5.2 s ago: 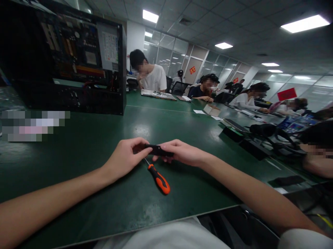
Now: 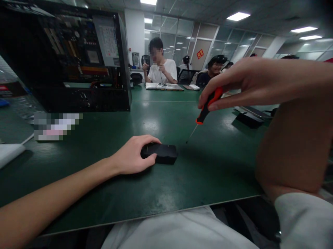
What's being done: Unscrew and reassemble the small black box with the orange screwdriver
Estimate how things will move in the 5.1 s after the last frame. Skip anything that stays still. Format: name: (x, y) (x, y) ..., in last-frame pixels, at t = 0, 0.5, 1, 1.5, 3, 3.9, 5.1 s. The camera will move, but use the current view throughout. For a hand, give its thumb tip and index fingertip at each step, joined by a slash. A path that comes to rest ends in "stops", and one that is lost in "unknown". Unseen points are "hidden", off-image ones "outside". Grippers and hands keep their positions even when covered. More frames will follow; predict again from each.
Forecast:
orange and black screwdriver: (205, 111) (186, 117) (182, 116) (182, 116) (171, 122) (209, 136) (186, 131)
left hand: (157, 155)/(163, 144) (166, 157)/(169, 148) (166, 157)/(168, 147) (166, 157)/(169, 147) (158, 161)/(161, 147) (164, 160)/(168, 148) (169, 161)/(166, 150)
right hand: (210, 110)/(199, 107) (189, 117)/(180, 118) (185, 118)/(177, 119) (185, 116)/(177, 120) (171, 127)/(163, 126) (213, 142)/(200, 141) (183, 140)/(187, 127)

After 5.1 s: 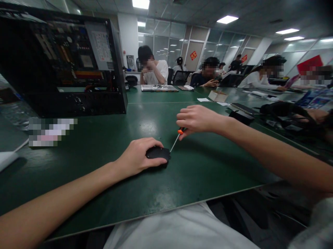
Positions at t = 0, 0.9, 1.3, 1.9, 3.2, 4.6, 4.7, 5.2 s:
orange and black screwdriver: (181, 131) (193, 140) (186, 138) (188, 143) (184, 130) (167, 139) (169, 147) (169, 147)
small black box with green circuit board: (159, 157) (158, 158) (157, 157) (158, 158) (157, 157) (156, 156) (156, 156) (195, 128)
black box lid: (158, 152) (157, 153) (156, 153) (157, 153) (154, 151) (143, 144) (142, 143) (152, 149)
left hand: (166, 162)/(163, 151) (165, 163)/(161, 151) (164, 163)/(163, 153) (165, 160)/(163, 150) (154, 158)/(154, 148) (142, 139)/(142, 139) (142, 139)/(142, 139) (150, 143)/(152, 144)
right hand: (178, 140)/(182, 128) (189, 151)/(194, 144) (181, 141)/(188, 134) (183, 148)/(189, 140) (183, 132)/(181, 129) (171, 140)/(167, 137) (167, 150)/(161, 138) (198, 133)/(195, 119)

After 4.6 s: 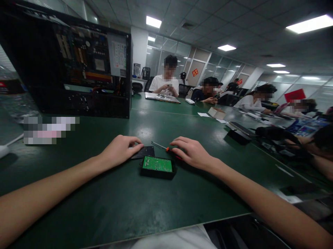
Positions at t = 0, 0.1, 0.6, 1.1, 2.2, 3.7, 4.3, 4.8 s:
orange and black screwdriver: (169, 149) (172, 158) stops
small black box with green circuit board: (158, 167) (158, 167) (199, 143) (265, 155) stops
black box lid: (144, 152) (144, 151) (155, 158) (161, 164) (270, 143) (266, 144) (263, 145) (260, 145)
left hand: (145, 147)/(143, 147) (145, 147)/(143, 147) (154, 152)/(155, 154) (158, 159)/(161, 156) (156, 156)/(159, 153) (154, 161)/(160, 165) (155, 164)/(161, 170) (155, 165)/(161, 171)
right hand: (174, 151)/(169, 147) (170, 162)/(164, 149) (203, 148)/(199, 133) (262, 153)/(266, 153) (272, 145)/(272, 145) (262, 151)/(267, 151) (258, 147)/(258, 146) (254, 147)/(251, 145)

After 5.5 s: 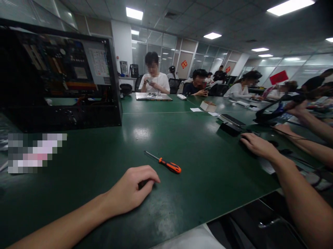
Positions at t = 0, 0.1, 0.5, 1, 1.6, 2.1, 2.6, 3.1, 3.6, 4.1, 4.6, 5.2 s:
orange and black screwdriver: (168, 165) (168, 165) (168, 165) (168, 165) (171, 167) (179, 138) (167, 136) (167, 136) (167, 136) (167, 141) (169, 138) (169, 138)
small black box with green circuit board: (229, 130) (229, 130) (229, 130) (207, 125) (153, 177) (156, 177) (155, 176) (155, 178) stops
black box lid: (231, 127) (231, 127) (231, 127) (207, 121) (154, 172) (155, 171) (154, 171) (154, 173) stops
black box lid: (248, 141) (247, 140) (263, 153) stops
left hand: (153, 181)/(160, 187) (152, 181)/(160, 187) (153, 180)/(160, 186) (152, 172)/(158, 173) (153, 178)/(154, 163) (154, 176)/(155, 165) (156, 178)/(156, 163) (156, 179)/(156, 164) (156, 179)/(157, 164) (155, 179)/(157, 164) (156, 179)/(157, 164) (156, 178)/(161, 164)
right hand: (241, 139)/(240, 137) (241, 138)/(241, 136) (238, 132)/(246, 129) (210, 127)/(212, 124) (167, 186)/(159, 164) (180, 140)/(177, 134) (168, 139)/(167, 134) (167, 140)/(165, 131) (166, 138)/(165, 132) (169, 146)/(163, 139) (169, 143)/(163, 136) (170, 142)/(163, 135)

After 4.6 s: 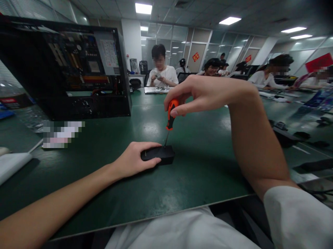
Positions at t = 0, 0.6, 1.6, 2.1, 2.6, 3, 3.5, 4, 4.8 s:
orange and black screwdriver: (172, 117) (172, 117) (165, 123) (161, 127) stops
left hand: (160, 160)/(162, 147) (160, 158)/(166, 147) (160, 161)/(161, 149) (160, 161)/(162, 149) (160, 159)/(162, 146) (157, 152)/(162, 156) (158, 152)/(160, 154) (159, 153)/(157, 155) (161, 154)/(159, 152)
right hand: (171, 118)/(166, 115) (172, 118)/(167, 114) (169, 124)/(156, 125) (167, 129)/(157, 133) (166, 127)/(157, 131) (156, 130)/(147, 129) (156, 127)/(145, 124) (160, 131)/(148, 131) (157, 133)/(152, 136)

